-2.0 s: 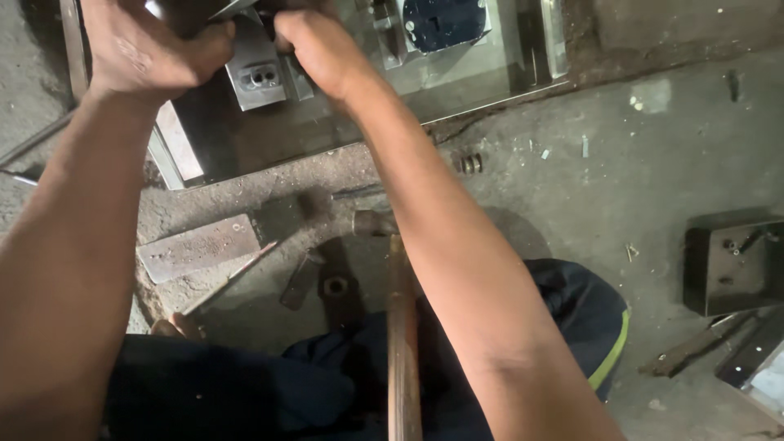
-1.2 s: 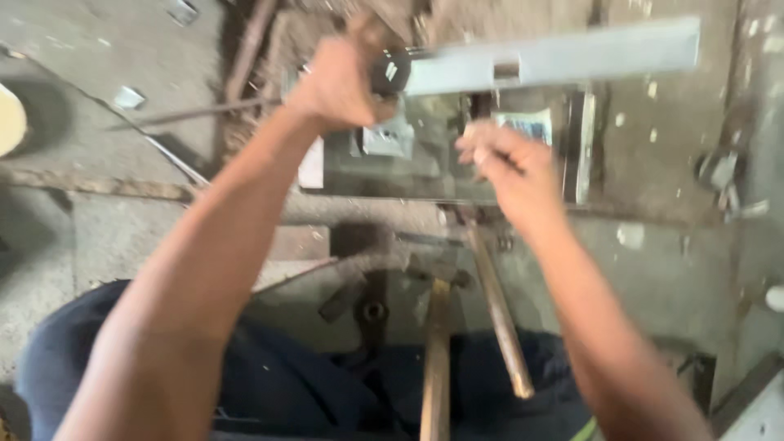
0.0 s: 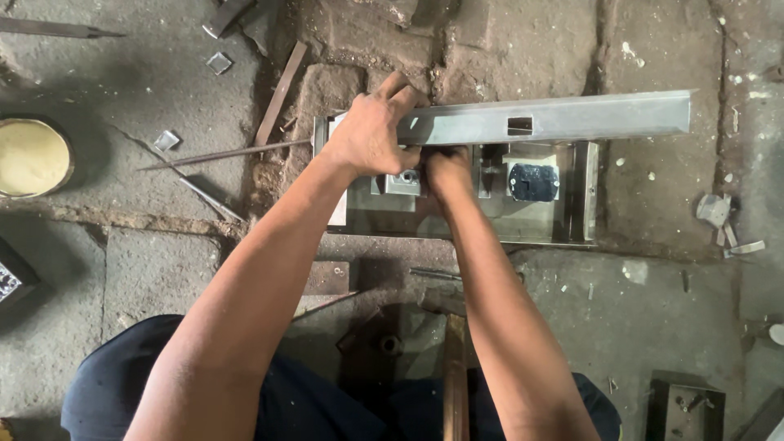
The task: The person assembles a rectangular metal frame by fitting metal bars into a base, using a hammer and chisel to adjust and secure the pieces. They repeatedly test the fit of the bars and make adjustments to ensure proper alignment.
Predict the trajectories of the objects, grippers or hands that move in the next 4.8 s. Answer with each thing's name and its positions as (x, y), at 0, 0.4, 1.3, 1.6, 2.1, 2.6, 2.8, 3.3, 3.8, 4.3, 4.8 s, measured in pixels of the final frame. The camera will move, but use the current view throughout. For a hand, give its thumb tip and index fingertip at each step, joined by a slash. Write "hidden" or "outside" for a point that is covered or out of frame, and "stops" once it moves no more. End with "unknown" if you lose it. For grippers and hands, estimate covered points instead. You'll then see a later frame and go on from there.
L-shaped steel bar with square hole: (508, 121) (511, 120) (493, 127) (484, 140) (506, 128) (512, 131) (510, 133) (513, 131) (531, 135) (624, 131) (682, 191)
rectangular steel tray with latch and black block: (463, 186) (463, 186) (463, 186) (463, 186) (463, 186) (463, 186) (463, 186) (463, 186) (463, 186) (451, 175) (411, 166)
left hand: (413, 149)/(422, 103) (413, 152)/(422, 102) (357, 195)/(279, 128) (362, 201)/(286, 129) (426, 219)/(384, 179) (411, 204)/(415, 161) (389, 212)/(421, 163) (415, 248)/(408, 245) (411, 249)/(419, 221) (405, 246)/(408, 231) (364, 227)/(363, 224)
right hand: (434, 153)/(425, 147) (489, 160)/(493, 152) (552, 159)/(565, 107) (541, 167)/(554, 114) (560, 155)/(579, 95) (563, 156)/(579, 98) (563, 160)/(577, 102) (565, 162)/(582, 110) (634, 182)/(644, 139) (655, 269)/(578, 272) (669, 345)/(571, 310)

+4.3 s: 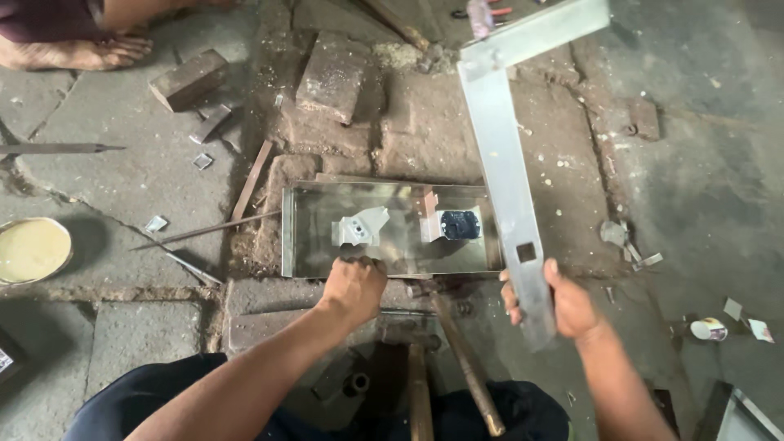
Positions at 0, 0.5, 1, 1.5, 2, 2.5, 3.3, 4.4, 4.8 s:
L-shaped steel bar with square hole: (505, 172) (551, 202) (578, 246) (643, 283) (623, 253) (588, 239) (585, 246) (360, 214) (357, 247)
rectangular steel tray with latch and black block: (402, 229) (370, 228) (214, 246) (365, 205) (536, 248) (529, 250) (529, 250) (534, 258) (598, 277)
rectangular rusty iron block: (272, 328) (272, 328) (272, 328) (272, 328) (272, 328) (292, 327) (369, 233) (372, 253) hidden
left hand: (372, 289)/(373, 277) (336, 279)/(335, 279) (168, 327)/(158, 324) (347, 261)/(329, 254) (494, 280)/(498, 271) (300, 362)/(305, 311) (372, 246)/(371, 225) (339, 262)/(338, 225) (331, 278)/(351, 231)
right hand: (556, 262)/(508, 280) (581, 316)/(510, 310) (576, 316)/(527, 310) (627, 347)/(575, 327) (587, 317)/(550, 302) (568, 316)/(531, 304) (582, 309)/(538, 299) (506, 297)/(521, 281) (587, 322)/(595, 316)

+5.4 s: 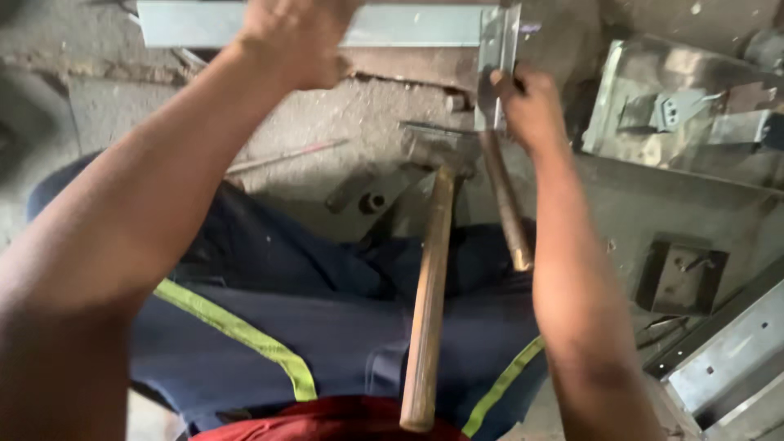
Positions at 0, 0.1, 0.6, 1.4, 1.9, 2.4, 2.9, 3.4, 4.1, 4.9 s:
L-shaped steel bar with square hole: (349, 25) (341, 31) (340, 39) (353, 47) (344, 40) (333, 36) stops
large ball-peen hammer: (430, 276) (430, 276) (430, 276) (430, 276) (430, 276) (430, 276) (433, 276) (493, 223) (509, 139) (480, 156)
small wooden-handled hammer: (502, 190) (502, 190) (502, 190) (502, 190) (502, 190) (505, 184) (543, 220) stops
short dark steel chisel: (348, 192) (348, 192) (350, 195) outside (402, 2) outside outside outside outside outside
right hand: (489, 80)/(497, 85) (489, 77)/(499, 86) (488, 80)/(502, 92) (495, 84)/(506, 98) (494, 89)/(512, 76) (501, 215)/(517, 186) (416, 251)/(458, 199) (467, 241)/(479, 225) (476, 167)/(494, 155) (458, 158)/(462, 140)

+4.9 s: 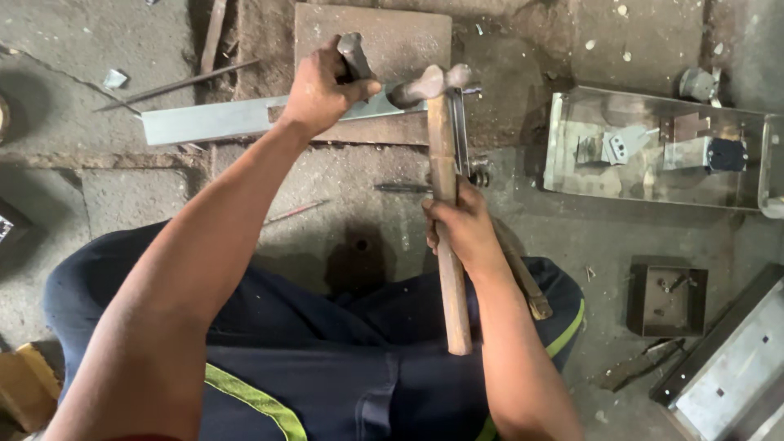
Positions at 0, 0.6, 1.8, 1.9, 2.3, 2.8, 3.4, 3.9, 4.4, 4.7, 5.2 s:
large ball-peen hammer: (446, 202) (443, 197) (457, 208) (455, 210) (464, 202) (473, 203) (471, 180) (443, 219) (439, 212) (438, 205) (445, 202)
short dark steel chisel: (355, 59) (356, 55) (356, 45) (349, 50) (350, 43) (372, 40) (371, 70) (349, 53) (341, 68) (340, 67) (347, 70)
left hand: (375, 90)/(353, 67) (379, 86)/(359, 67) (383, 72)/(363, 55) (379, 74)/(361, 58) (376, 61)/(353, 54) (393, 69)/(365, 46) (383, 103)/(359, 66) (380, 73)/(346, 50) (370, 93)/(355, 69) (367, 92)/(347, 67) (376, 98)/(353, 74)
right hand: (427, 204)/(431, 187) (428, 205)/(433, 187) (440, 215)/(440, 199) (442, 215)/(442, 198) (448, 205)/(448, 189) (451, 206)/(446, 186) (426, 201)/(438, 184) (426, 215)/(431, 207) (426, 211)/(432, 188) stops

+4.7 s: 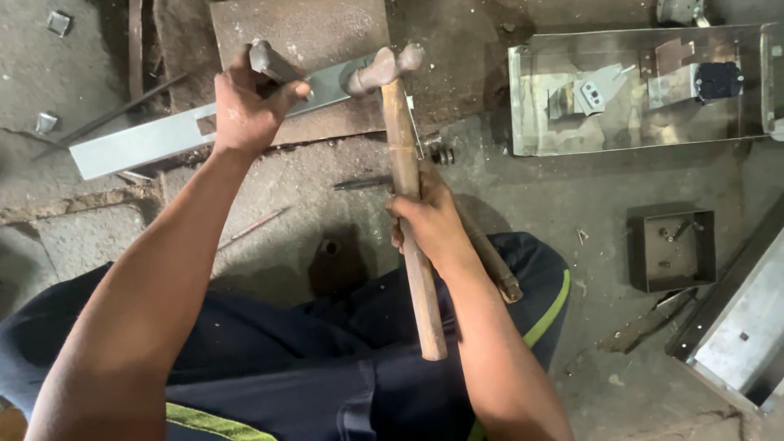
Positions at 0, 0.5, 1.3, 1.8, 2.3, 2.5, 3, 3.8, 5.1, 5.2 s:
large ball-peen hammer: (408, 196) (413, 192) (440, 209) (427, 245) (431, 240) (466, 210) (570, 201) (381, 245) (568, 200) (575, 198)
short dark steel chisel: (274, 66) (282, 68) (273, 73) (291, 55) (304, 52) (312, 70) (276, 34) (270, 46) (301, 53) (302, 53)
left hand: (309, 88)/(284, 64) (319, 92)/(292, 70) (305, 76)/(276, 56) (304, 74)/(300, 66) (314, 78)/(297, 71) (318, 91)/(301, 76) (292, 57)/(274, 39) (287, 48)/(270, 29) (311, 78)/(293, 74) (311, 78)/(294, 74)
right hand: (392, 205)/(398, 180) (394, 202)/(396, 186) (417, 246)/(421, 230) (410, 257)/(411, 245) (411, 255)/(415, 241) (436, 246)/(441, 224) (485, 312)/(482, 263) (369, 222)/(366, 221) (520, 267)/(521, 230) (530, 268)/(533, 228)

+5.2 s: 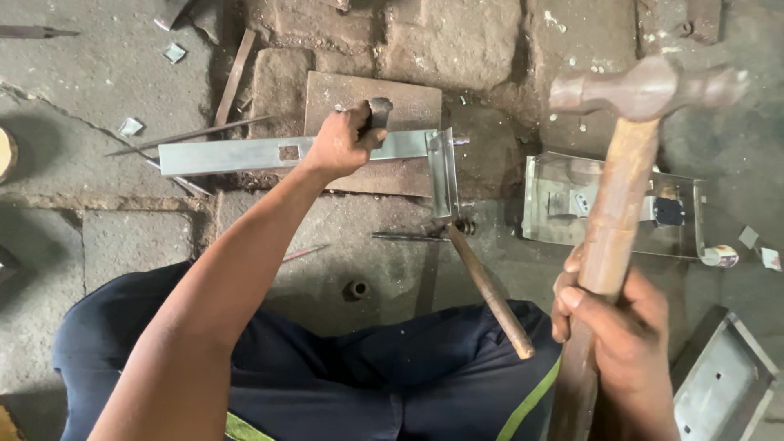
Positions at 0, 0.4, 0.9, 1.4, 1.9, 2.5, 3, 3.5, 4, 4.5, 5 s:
large ball-peen hammer: (606, 245) (680, 275) (466, 219) (435, 225) (449, 225) (458, 214) (513, 189) (459, 232) (468, 268) (646, 241) (477, 259)
short dark steel chisel: (379, 115) (391, 128) (352, 101) (352, 107) (350, 108) (351, 117) (357, 112) (343, 123) (353, 109) (365, 122) (344, 104)
left hand: (381, 135)/(367, 129) (385, 145)/(379, 129) (359, 114)/(351, 106) (364, 123)/(346, 101) (362, 127)/(346, 105) (366, 135)/(348, 118) (372, 133)/(350, 117) (361, 134)/(345, 109) (369, 128)/(356, 113) (376, 140)/(358, 123) (353, 110)/(348, 109)
right hand: (572, 294)/(572, 266) (528, 259)/(536, 233) (450, 225)/(453, 217) (423, 226)/(425, 225) (433, 229)/(434, 225) (441, 226)/(442, 216) (499, 233)/(502, 209) (442, 242)/(449, 232) (452, 276)/(453, 264) (512, 222)/(509, 220) (462, 262)/(462, 251)

